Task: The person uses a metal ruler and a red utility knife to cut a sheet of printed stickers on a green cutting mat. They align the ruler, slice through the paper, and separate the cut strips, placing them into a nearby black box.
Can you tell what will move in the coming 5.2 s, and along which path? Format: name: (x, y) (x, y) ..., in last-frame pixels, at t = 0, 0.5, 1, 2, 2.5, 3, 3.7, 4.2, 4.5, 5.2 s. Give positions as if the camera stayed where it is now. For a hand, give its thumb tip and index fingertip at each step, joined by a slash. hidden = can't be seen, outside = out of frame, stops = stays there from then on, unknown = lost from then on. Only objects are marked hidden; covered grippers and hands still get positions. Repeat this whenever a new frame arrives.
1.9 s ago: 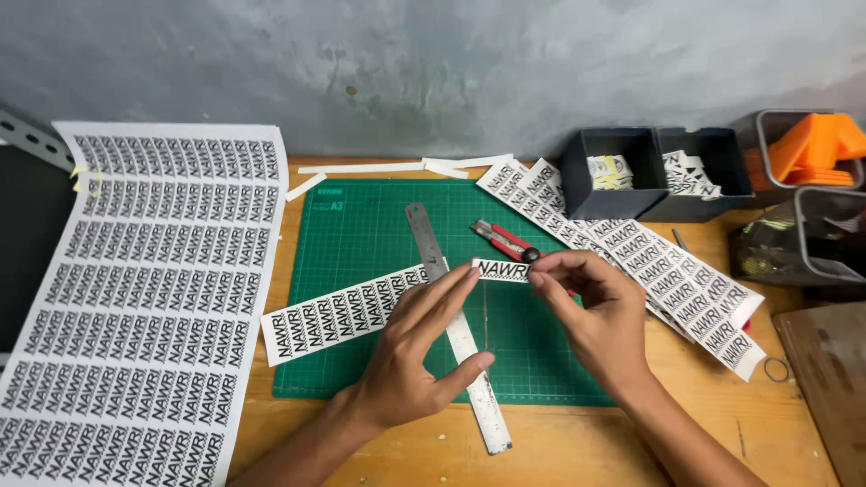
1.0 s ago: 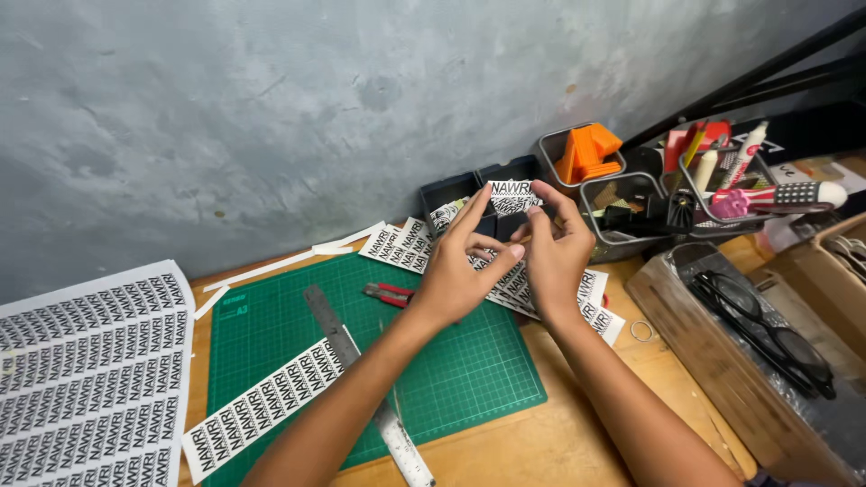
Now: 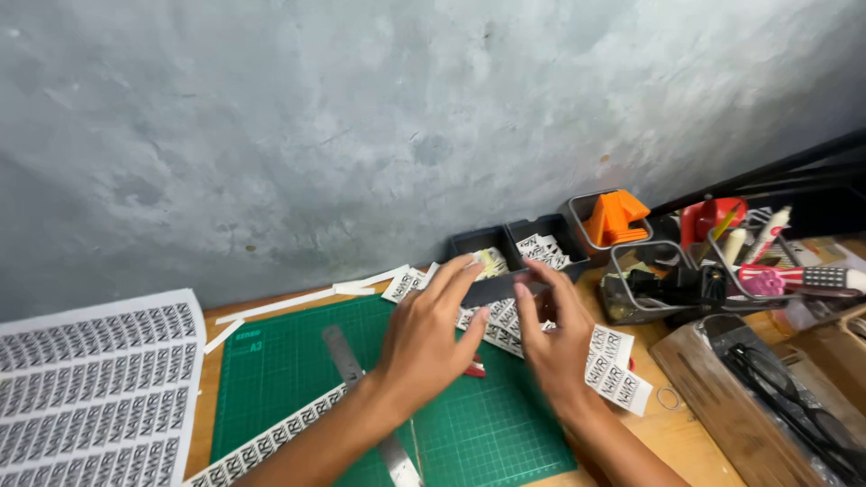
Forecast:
metal ruler: (368, 403) (368, 403) (379, 443) (363, 439) (361, 427) stops
red utility knife: (468, 368) (423, 352) (432, 354) (428, 363) stops
strip of NAWRI stickers: (277, 436) (284, 450) (296, 440) stops
left hand: (481, 316)/(483, 266) (371, 469)/(335, 402) (393, 448)/(362, 381) (396, 470)/(350, 388) (395, 456)/(349, 379) (395, 455)/(348, 379) (392, 452)/(350, 378) (394, 450)/(349, 376) (396, 451)/(349, 377) (397, 452)/(359, 386)
right hand: (521, 285)/(527, 258) (433, 371)/(427, 336) (428, 372)/(429, 345) (426, 381)/(424, 351) (424, 384)/(421, 354) stops

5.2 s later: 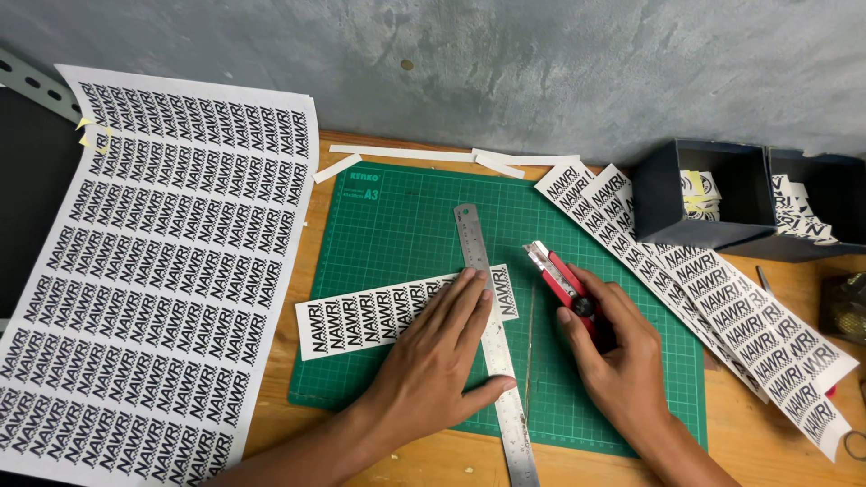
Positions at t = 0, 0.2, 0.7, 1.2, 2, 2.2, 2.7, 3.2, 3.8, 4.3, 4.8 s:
red utility knife: (568, 291) (568, 290) (568, 290) (567, 290) (567, 290) (566, 291) (567, 290) (581, 289) (585, 290) (538, 307) (521, 307)
left hand: (517, 378)/(493, 291) (517, 378)/(494, 298) (517, 382)/(494, 297) (517, 380)/(495, 296) (518, 380)/(494, 297) (516, 379)/(493, 297) (517, 380)/(493, 297) (516, 376)/(494, 297) (508, 371)/(492, 301) (505, 374)/(489, 306) (503, 376)/(485, 307)
right hand: (564, 313)/(569, 270) (563, 312)/(570, 269) (563, 311)/(569, 270) (563, 313)/(568, 270) (562, 313)/(568, 270) (561, 311)/(568, 272) (562, 312)/(567, 272) (568, 311)/(585, 271) (563, 309)/(584, 252) (530, 329)/(531, 267) (519, 332)/(511, 266)

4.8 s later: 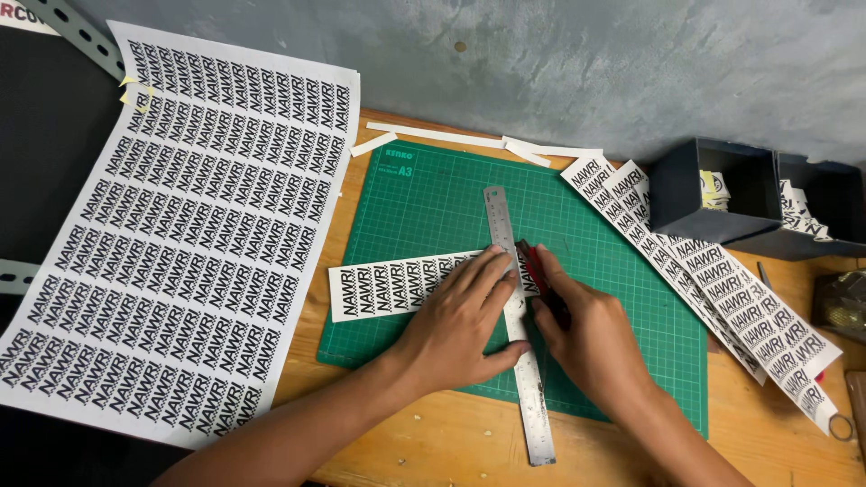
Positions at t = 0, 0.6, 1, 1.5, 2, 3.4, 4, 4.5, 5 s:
red utility knife: (545, 285) (554, 272) (552, 272) (554, 273) (554, 273) (544, 288) (538, 295) (531, 293) (536, 325)
right hand: (542, 308)/(538, 246) (533, 308)/(552, 232) (535, 310)/(550, 231) (535, 310)/(551, 233) (534, 311)/(552, 233) (544, 312)/(544, 248) (538, 320)/(531, 248) (541, 334)/(534, 263) (541, 367)/(541, 297)

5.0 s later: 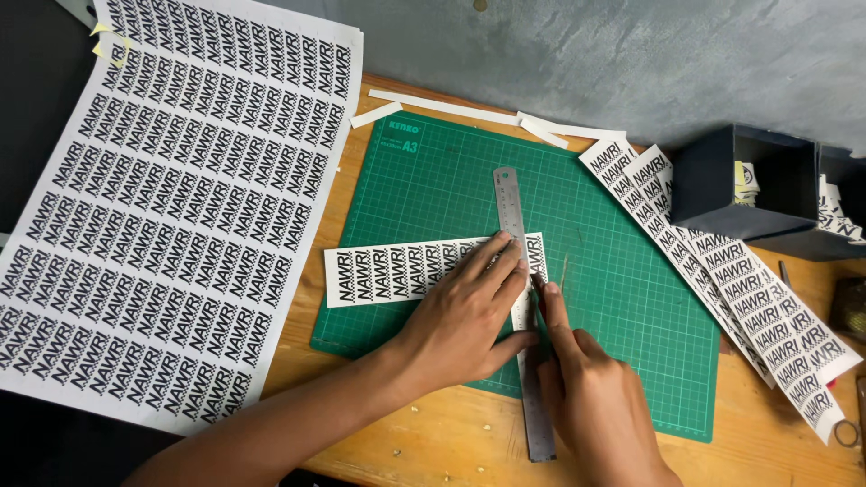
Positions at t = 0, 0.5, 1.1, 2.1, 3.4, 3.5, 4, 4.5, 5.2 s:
metal ruler: (522, 314) (524, 315) (525, 314) (532, 318) (541, 280) (541, 280) (541, 280) (533, 323) (526, 312)
red utility knife: (544, 318) (606, 315) (587, 303) (603, 293) hidden hidden (830, 272) (602, 291) (605, 292)
strip of NAWRI stickers: (430, 271) (430, 271) (430, 271) (429, 271) (458, 264) (458, 264) (458, 264) (435, 277) (450, 268)
single NAWRI sticker: (536, 258) (536, 258) (536, 258) (560, 256) outside outside hidden hidden hidden
left hand: (536, 339)/(526, 267) (541, 342)/(525, 270) (544, 337)/(536, 269) (548, 340)/(556, 257) (787, 289)/outside (796, 286)/outside (753, 293)/(844, 211) (534, 350)/(537, 267) (543, 338)/(530, 259)
right hand: (546, 361)/(552, 289) (606, 345)/(601, 283) (590, 327)/(575, 257) (587, 324)/(573, 263) (860, 276)/(860, 227) outside (825, 287)/(847, 232) (588, 305)/(614, 245) (586, 304)/(607, 249)

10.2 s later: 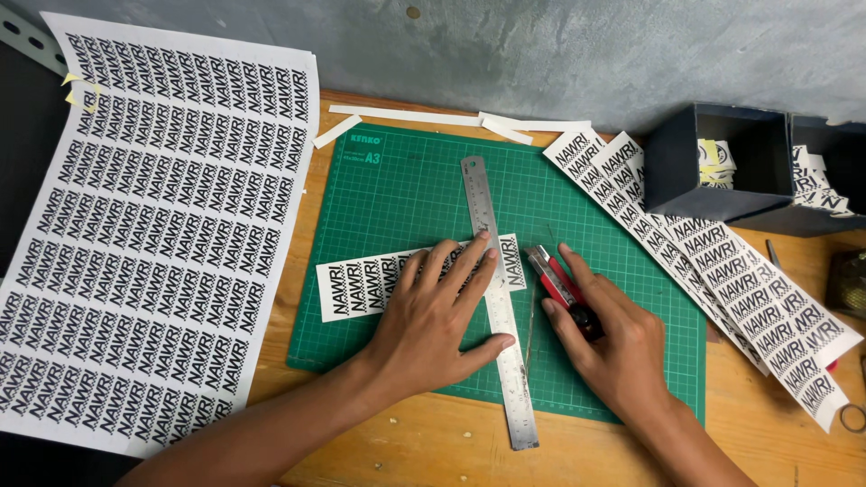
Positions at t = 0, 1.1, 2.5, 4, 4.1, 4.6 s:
red utility knife: (563, 294) (564, 294) (576, 288) (528, 275) stops
left hand: (514, 338)/(497, 253) (515, 338)/(496, 253) (514, 343)/(503, 273) (517, 342)/(498, 270) (515, 343)/(498, 272) (512, 343)/(492, 276)
right hand: (548, 305)/(562, 249) (548, 305)/(557, 255) (556, 300)/(567, 254) (527, 304)/(529, 238) (521, 303)/(522, 238) (521, 297)/(516, 235)

